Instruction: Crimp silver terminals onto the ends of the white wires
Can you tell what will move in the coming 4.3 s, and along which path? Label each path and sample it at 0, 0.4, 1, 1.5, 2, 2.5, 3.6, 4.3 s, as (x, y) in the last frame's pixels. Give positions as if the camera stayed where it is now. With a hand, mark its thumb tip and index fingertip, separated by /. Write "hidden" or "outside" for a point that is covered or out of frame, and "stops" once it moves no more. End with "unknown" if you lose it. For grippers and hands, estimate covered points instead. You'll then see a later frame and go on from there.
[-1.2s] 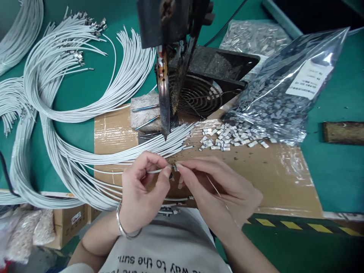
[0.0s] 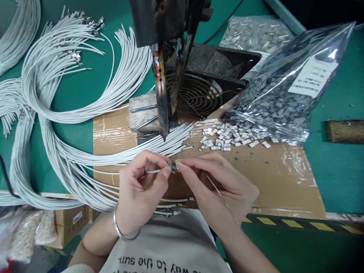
white cable: (152, 171) (149, 161) (144, 152) stops
small silver terminal: (175, 167) (169, 154) (167, 142) stops
thin solder wire: (217, 190) (203, 167) (214, 182) stops
left hand: (168, 165)/(168, 171) (164, 156)/(163, 160) (160, 144)/(158, 148) stops
right hand: (180, 164)/(178, 162) (207, 158)/(202, 160) (177, 155)/(181, 161) (179, 154)/(185, 161) (181, 152)/(184, 160) (181, 150)/(185, 161) (179, 150)/(183, 159) (179, 149)/(183, 158)

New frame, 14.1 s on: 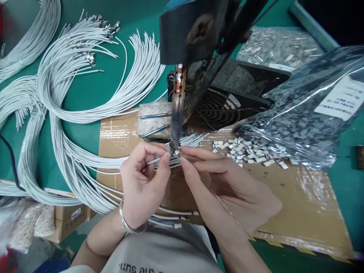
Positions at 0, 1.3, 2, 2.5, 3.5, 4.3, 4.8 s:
white cable: (153, 161) (170, 189) stops
white cable: hidden (133, 178) (146, 184) (158, 189) (160, 191) (161, 185) (160, 181)
small silver terminal: (177, 152) (188, 191) stops
small silver terminal: hidden hidden (224, 163) (181, 185) (186, 191) (179, 185) (194, 184)
thin solder wire: (221, 201) hidden (281, 206) (229, 216) (236, 216) (216, 233) (244, 216)
left hand: (166, 154)/(167, 159) (154, 181)/(161, 170) (180, 203)/(185, 200) (174, 184)/(176, 190) (178, 187)/(175, 197) (178, 181)/(173, 187) (177, 179)/(176, 184)
right hand: (183, 164)/(184, 168) (346, 180)/(252, 167) (229, 164)/(230, 167) (186, 187)/(179, 186) (186, 191)/(186, 196) (181, 189)/(174, 191) (196, 180)/(196, 181)

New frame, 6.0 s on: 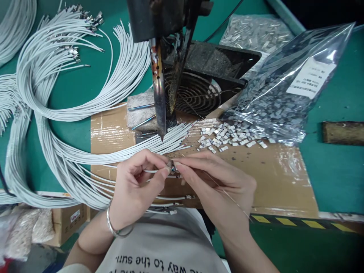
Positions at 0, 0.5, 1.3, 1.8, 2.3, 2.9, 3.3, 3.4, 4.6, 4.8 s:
white cable: (151, 171) (151, 170) (143, 155) (144, 153) (144, 152) (143, 150) stops
small silver terminal: (173, 168) (174, 166) (166, 145) (163, 145) (166, 144) (166, 141) stops
thin solder wire: (225, 192) (223, 193) (218, 183) (233, 184) (251, 185) (219, 184) stops
left hand: (168, 167)/(166, 174) (170, 167)/(167, 171) (160, 150)/(157, 154) (161, 149)/(157, 152) (161, 149)/(157, 151) (161, 147)/(157, 148) stops
right hand: (177, 164)/(173, 162) (180, 163)/(174, 161) (182, 156)/(187, 164) unknown

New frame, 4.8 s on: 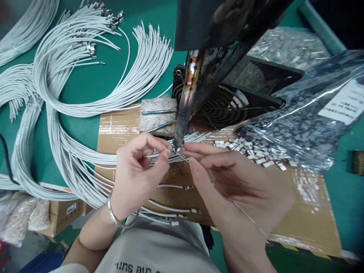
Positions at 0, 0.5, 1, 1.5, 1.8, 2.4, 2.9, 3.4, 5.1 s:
white cable: (151, 155) (151, 157) (151, 156) (151, 157) (151, 158) (151, 158) (152, 158) (151, 157) (154, 172)
small silver terminal: (179, 149) (179, 150) (179, 151) (178, 151) (179, 150) (179, 151) (179, 151) (178, 151) (178, 168)
thin solder wire: (239, 206) (238, 205) (238, 205) (236, 207) (235, 207) (234, 206) (233, 206) (232, 205) (352, 184)
left hand: (173, 155)/(168, 156) (171, 152)/(169, 156) (171, 152)/(169, 157) (170, 152)/(169, 157) (171, 153)/(171, 157) (170, 154)/(171, 158) (171, 153)/(170, 158) (172, 154)/(169, 158) (170, 169)/(169, 175)
right hand: (190, 164)/(195, 170) (190, 163)/(195, 169) (189, 162)/(194, 169) (188, 163)/(192, 169) (187, 164)/(192, 169) (187, 163)/(191, 168) (187, 163)/(190, 168) (187, 163)/(189, 167) outside/(303, 155)

